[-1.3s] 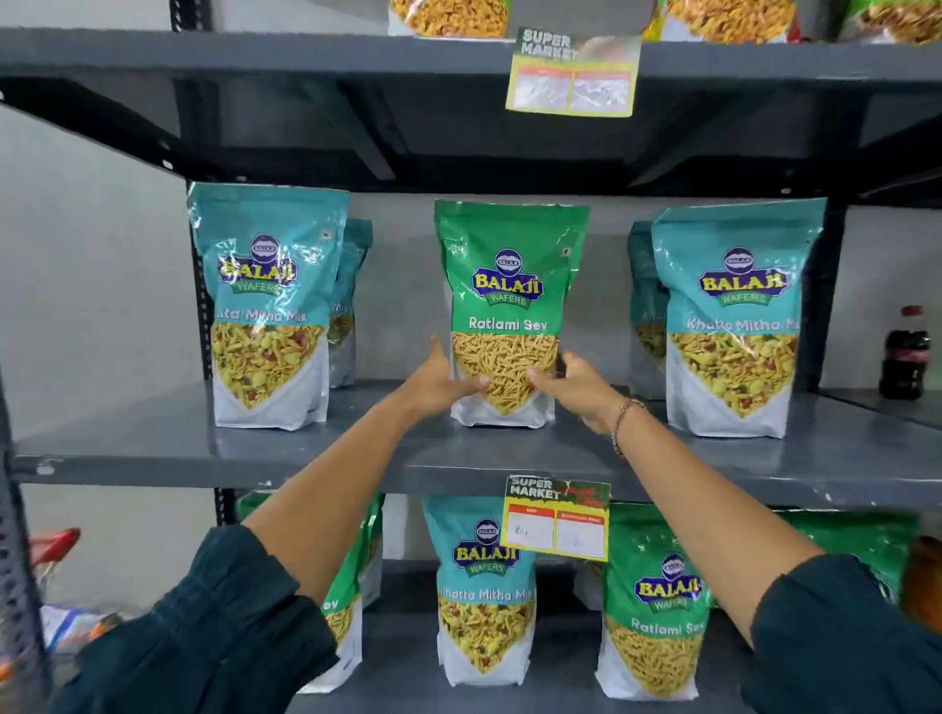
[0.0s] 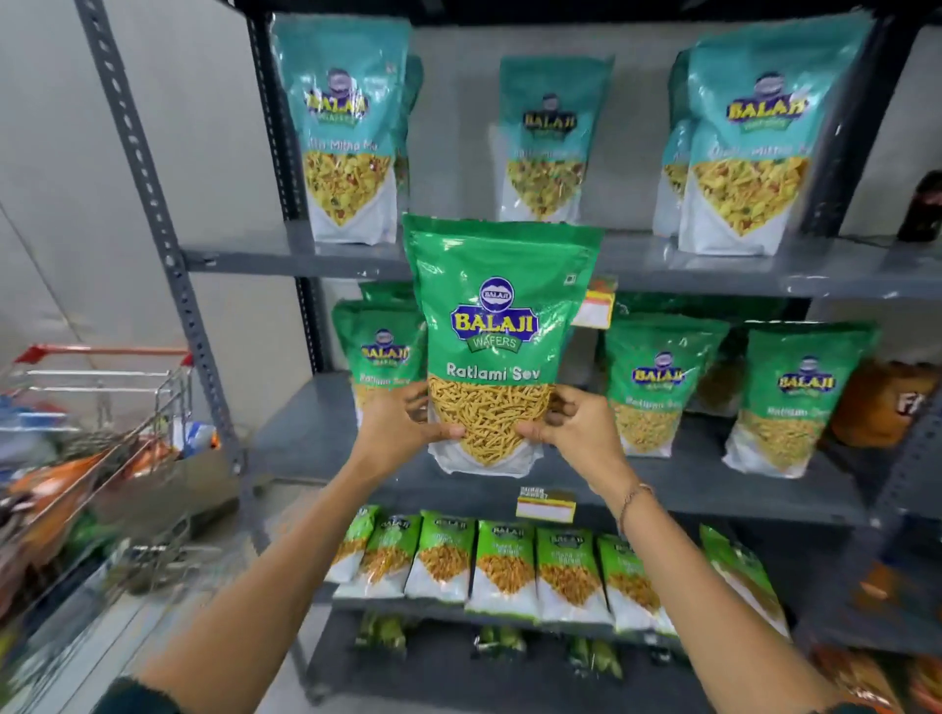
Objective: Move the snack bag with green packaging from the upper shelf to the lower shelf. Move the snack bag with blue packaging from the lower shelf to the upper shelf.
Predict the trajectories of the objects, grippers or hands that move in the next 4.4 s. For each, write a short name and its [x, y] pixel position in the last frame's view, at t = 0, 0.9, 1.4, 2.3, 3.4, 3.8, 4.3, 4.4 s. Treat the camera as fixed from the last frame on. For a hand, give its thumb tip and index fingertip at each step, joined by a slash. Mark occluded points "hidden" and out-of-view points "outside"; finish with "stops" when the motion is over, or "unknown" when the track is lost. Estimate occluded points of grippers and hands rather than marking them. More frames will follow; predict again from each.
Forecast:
green Ratlami Sev snack bag: [495, 346] [429, 384] [430, 385] stops
blue Khatta Mitha Mix snack bag: [515, 357] [515, 357] [515, 357] [517, 361] [588, 405] [613, 338] [601, 140] [596, 120]
left hand: [474, 434]/[435, 387] [419, 440]/[398, 423] [412, 432]/[382, 420] [495, 410]/[482, 399] [537, 458]/[528, 438] [538, 407]/[530, 380] [536, 234]/[513, 209] [529, 215]/[509, 190]
right hand: [514, 432]/[528, 396] [451, 438]/[460, 418] [452, 437]/[466, 414] [526, 418]/[547, 405] [587, 484]/[611, 458] [605, 437]/[631, 414] [609, 247]/[637, 242] [601, 222]/[627, 218]

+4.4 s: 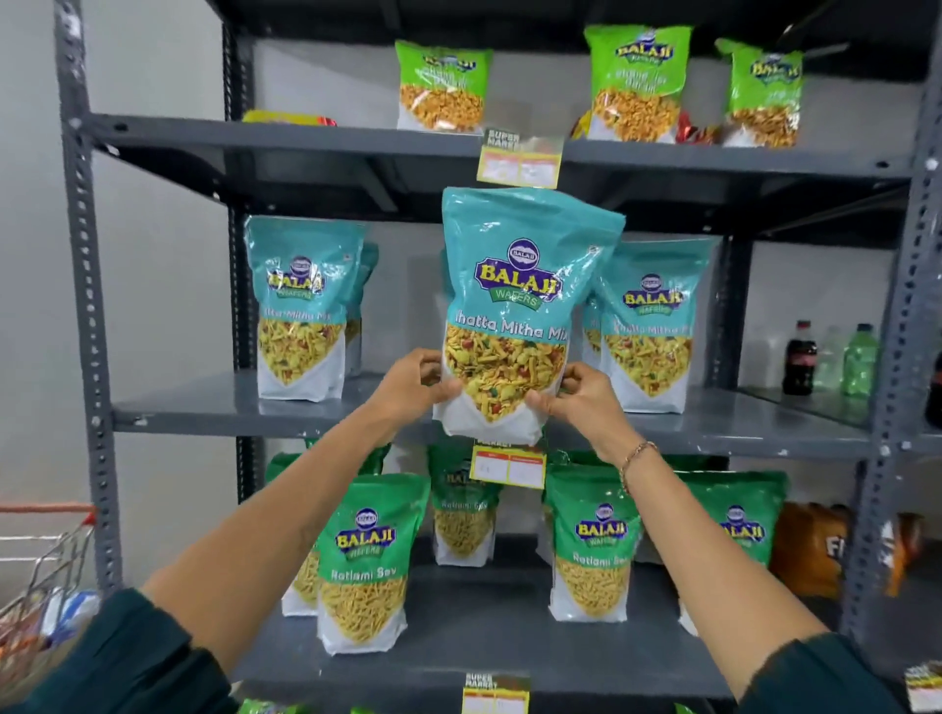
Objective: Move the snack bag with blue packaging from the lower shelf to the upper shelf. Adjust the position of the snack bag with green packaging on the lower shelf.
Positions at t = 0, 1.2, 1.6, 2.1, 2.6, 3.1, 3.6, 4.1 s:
green Ratlami Sev snack bag: [367, 562] [367, 562] [367, 562] [367, 562] [367, 562] [367, 552] [463, 529] [469, 531]
blue Khatta Mitha Mix snack bag: [512, 317] [483, 322] [482, 323] [480, 393] stops
left hand: [461, 387]/[445, 362] [454, 367]/[450, 360] [451, 368]/[444, 365] [427, 412]/[442, 420] [334, 592]/[330, 594] [352, 619]/[325, 598] [443, 596]/[427, 574] [452, 594]/[432, 574]
right hand: [524, 394]/[547, 390] [496, 372]/[503, 360] [499, 371]/[504, 365] [485, 409]/[482, 407] [432, 616]/[429, 616] [388, 616]/[402, 587] [482, 591]/[490, 572] [486, 590]/[494, 569]

